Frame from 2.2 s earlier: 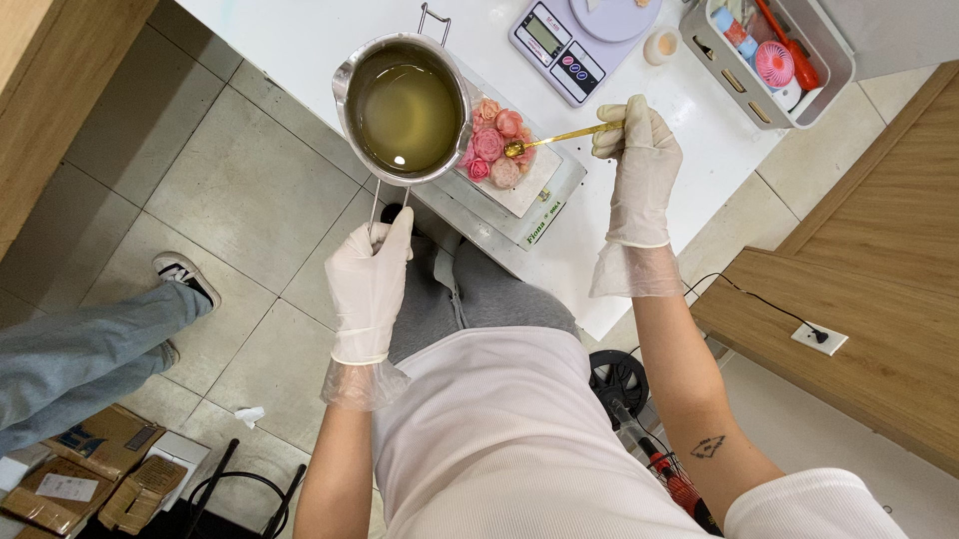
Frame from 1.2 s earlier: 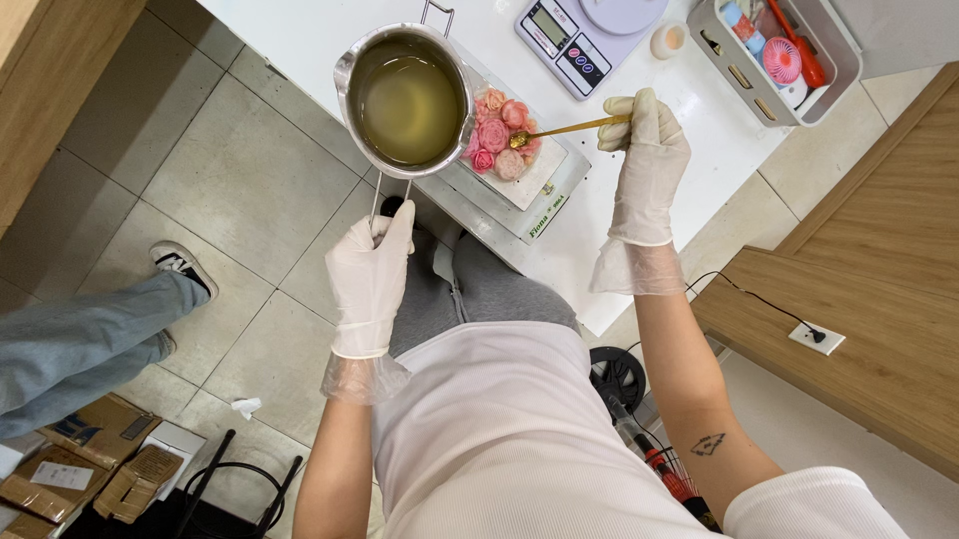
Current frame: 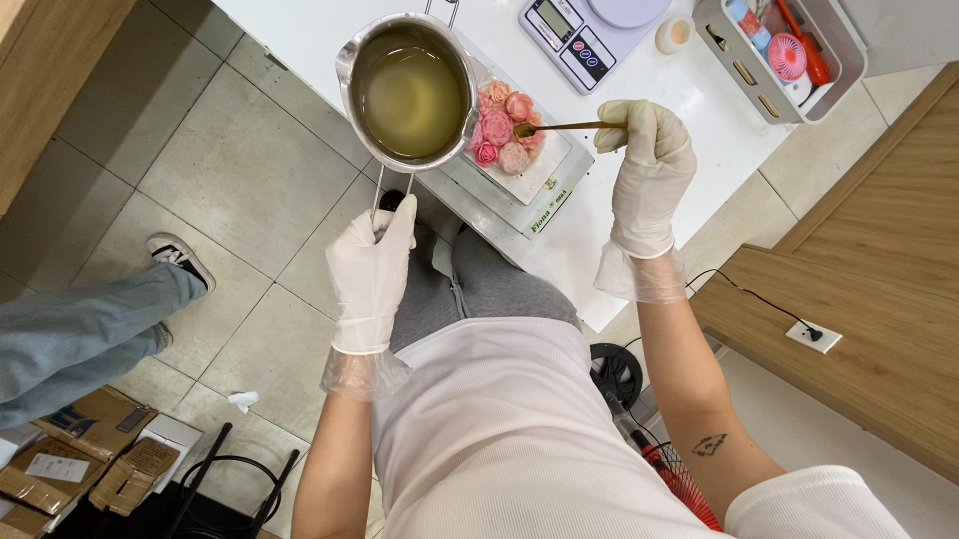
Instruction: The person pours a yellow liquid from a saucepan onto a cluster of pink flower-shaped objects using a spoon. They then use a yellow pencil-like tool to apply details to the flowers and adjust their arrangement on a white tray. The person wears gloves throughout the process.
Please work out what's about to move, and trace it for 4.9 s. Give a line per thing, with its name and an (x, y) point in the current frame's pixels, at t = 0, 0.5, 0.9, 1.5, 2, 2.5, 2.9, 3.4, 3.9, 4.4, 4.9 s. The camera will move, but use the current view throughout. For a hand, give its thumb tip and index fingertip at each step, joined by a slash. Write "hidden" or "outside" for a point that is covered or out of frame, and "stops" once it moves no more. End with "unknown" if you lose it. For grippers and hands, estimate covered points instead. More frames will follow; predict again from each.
steel saucepan with wire handle: (409, 93) (411, 94) (413, 95) (435, 95) (440, 97) (436, 99) (425, 100) stops
long gold spoon: (574, 127) (568, 133) (583, 120) (514, 95) (520, 105) (560, 115) (570, 127) stops
left hand: (408, 203)/(407, 237) (410, 203)/(408, 240) (412, 204)/(409, 239) (427, 211)/(425, 242) (429, 212)/(427, 243) (425, 211)/(423, 241) (418, 209)/(414, 246) stops
right hand: (639, 106)/(613, 111) (620, 124)/(601, 134) (676, 90)/(634, 102) (595, 58)/(558, 68) (603, 56)/(567, 73) (648, 77)/(608, 92) (654, 94)/(617, 106) (652, 94)/(615, 108) (654, 93)/(617, 105) (655, 95)/(618, 103) (645, 102)/(616, 110)

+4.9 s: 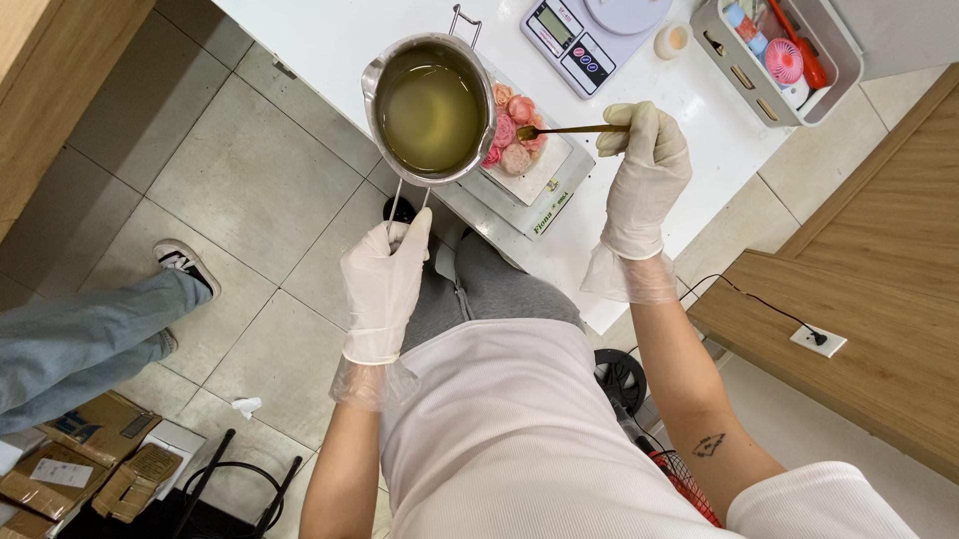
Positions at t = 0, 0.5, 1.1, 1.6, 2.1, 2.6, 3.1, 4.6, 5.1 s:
steel saucepan with wire handle: (432, 109) (434, 111) (434, 108) (441, 110) (404, 64) outside outside outside outside
long gold spoon: (575, 130) (570, 135) (570, 135) (568, 114) (459, 113) outside stops
left hand: (426, 216)/(423, 251) (426, 217)/(425, 250) (427, 216)/(425, 249) (431, 215)/(428, 249) (403, 182)/(402, 217) outside/(287, 6) outside unknown
right hand: (644, 108)/(616, 117) (622, 125)/(605, 131) (620, 127)/(604, 132) (660, 89)/(619, 95) (572, 172)/(549, 152) (675, 288)/(656, 268) (616, 282)/(601, 264) outside outside

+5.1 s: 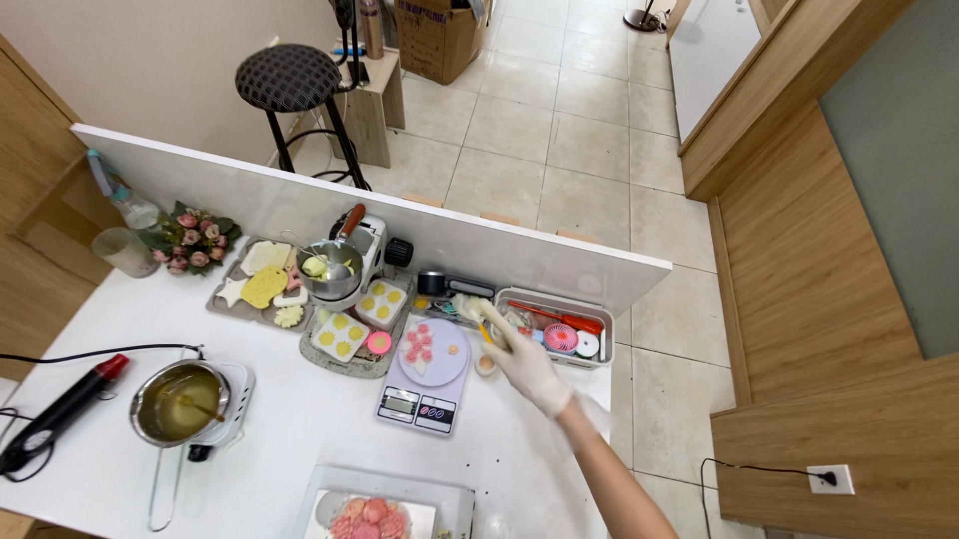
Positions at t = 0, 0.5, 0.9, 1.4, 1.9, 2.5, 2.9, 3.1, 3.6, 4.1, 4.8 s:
yellow white-tipped sculpting tool: (485, 332) (545, 467) (581, 512) (496, 490) (443, 470) (430, 494) (435, 458) (485, 464) (491, 495) (452, 510) (442, 500)
right hand: (489, 349)/(489, 316) (534, 494)/(525, 462) (572, 497)/(549, 511) (470, 489)/(468, 492) (419, 471)/(422, 470) (421, 499)/(421, 453) (423, 472)/(430, 447) (470, 464)/(454, 481) (476, 482)/(461, 501) (435, 496)/(439, 487) (425, 480)/(432, 474)

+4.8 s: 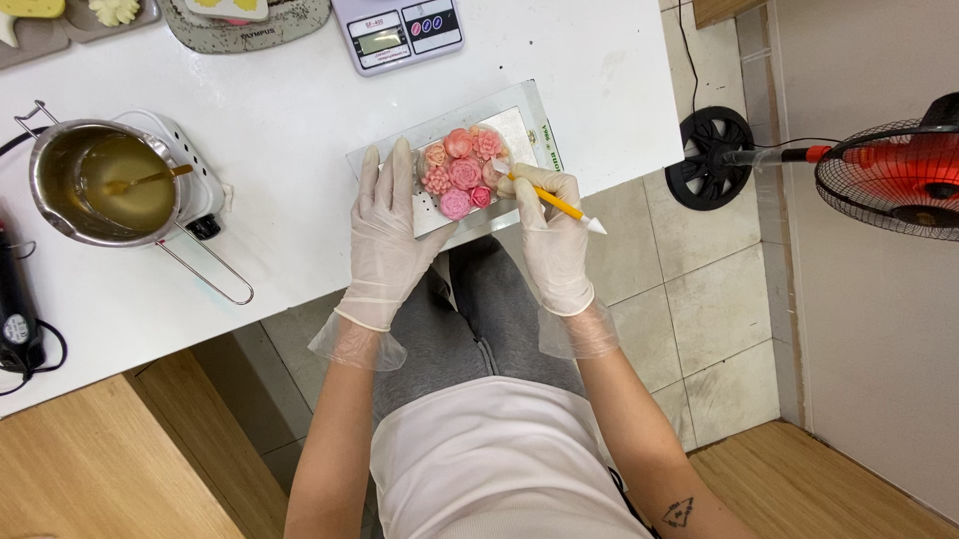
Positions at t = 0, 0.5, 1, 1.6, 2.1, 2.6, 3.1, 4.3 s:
yellow white-tipped sculpting tool: (551, 199) (548, 195) (547, 195) (546, 196) (541, 199) (538, 203) (550, 215) (161, 252)
left hand: (458, 226)/(400, 142) (458, 229)/(398, 145) (458, 230)/(398, 146) (457, 229)/(399, 147) (457, 230)/(399, 148) (459, 230)/(400, 145) (462, 229)/(397, 145) (185, 254)/(215, 227)
right hand: (520, 187)/(522, 175) (515, 182)/(517, 172) (515, 183)/(517, 173) (515, 184)/(515, 175) (508, 188)/(511, 178) (506, 193)/(508, 179) (517, 201)/(520, 188) (141, 259)/(126, 244)

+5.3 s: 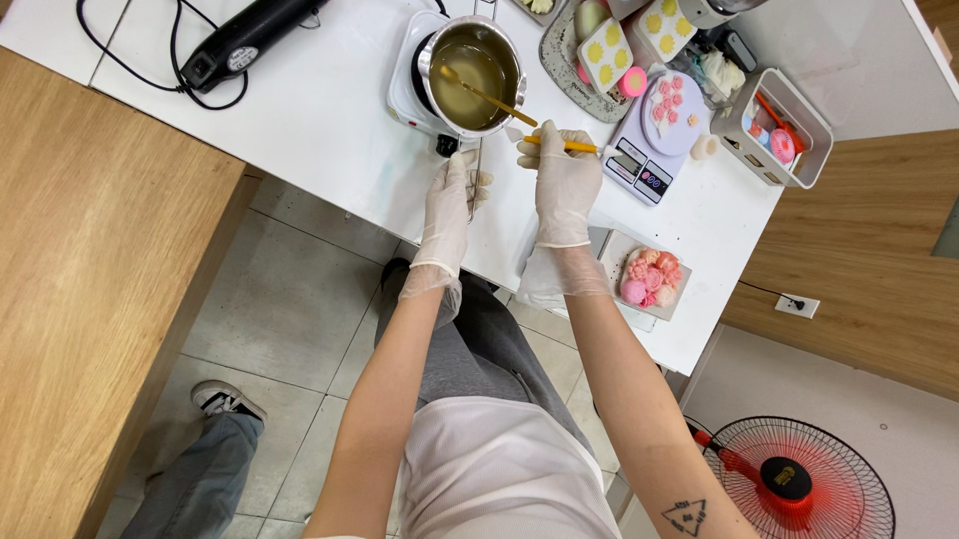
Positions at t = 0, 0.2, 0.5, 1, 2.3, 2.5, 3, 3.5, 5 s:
steel saucepan with wire handle: (470, 76) (470, 75) (470, 74) (472, 81) (596, 108) stops
yellow white-tipped sculpting tool: (560, 144) (565, 149) (681, 241) (767, 355) (708, 327) (712, 323) (700, 320) stops
left hand: (457, 155)/(479, 156) (456, 152)/(478, 154) (454, 148)/(473, 152) (445, 153)/(463, 159) (651, 310)/(658, 228) (653, 308)/(664, 227) stops
right hand: (549, 122)/(542, 135) (549, 130)/(545, 137) (669, 223)/(662, 211) (767, 334)/(759, 326) (698, 303)/(712, 286) (698, 300)/(719, 285) (690, 297)/(706, 286) (698, 296)/(714, 282) (697, 294)/(705, 288)

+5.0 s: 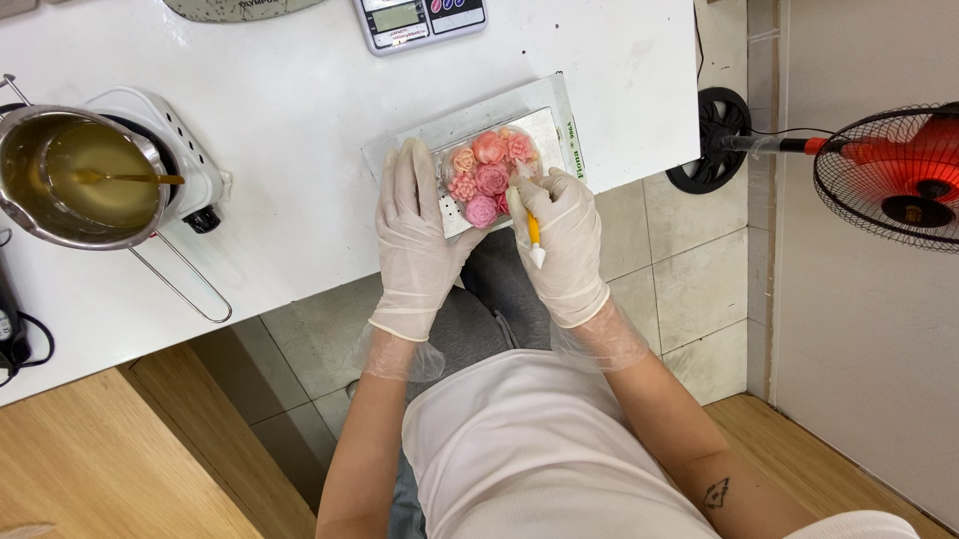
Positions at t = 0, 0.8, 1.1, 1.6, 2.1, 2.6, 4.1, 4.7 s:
yellow white-tipped sculpting tool: (532, 222) (549, 225) (546, 221) (548, 223) (545, 229) (547, 232) (563, 260) (625, 231)
left hand: (492, 227)/(416, 145) (490, 230)/(417, 145) (489, 228)/(417, 145) (500, 229)/(422, 140) (501, 227)/(436, 137) (502, 227)/(437, 135) (499, 227)/(445, 144) (414, 258)/(324, 209)
right hand: (511, 197)/(515, 182) (525, 198)/(525, 180) (520, 196)/(521, 181) (521, 197)/(519, 185) (519, 205)/(519, 187) (521, 203)/(518, 188) (526, 231)/(528, 222) (624, 205)/(586, 200)

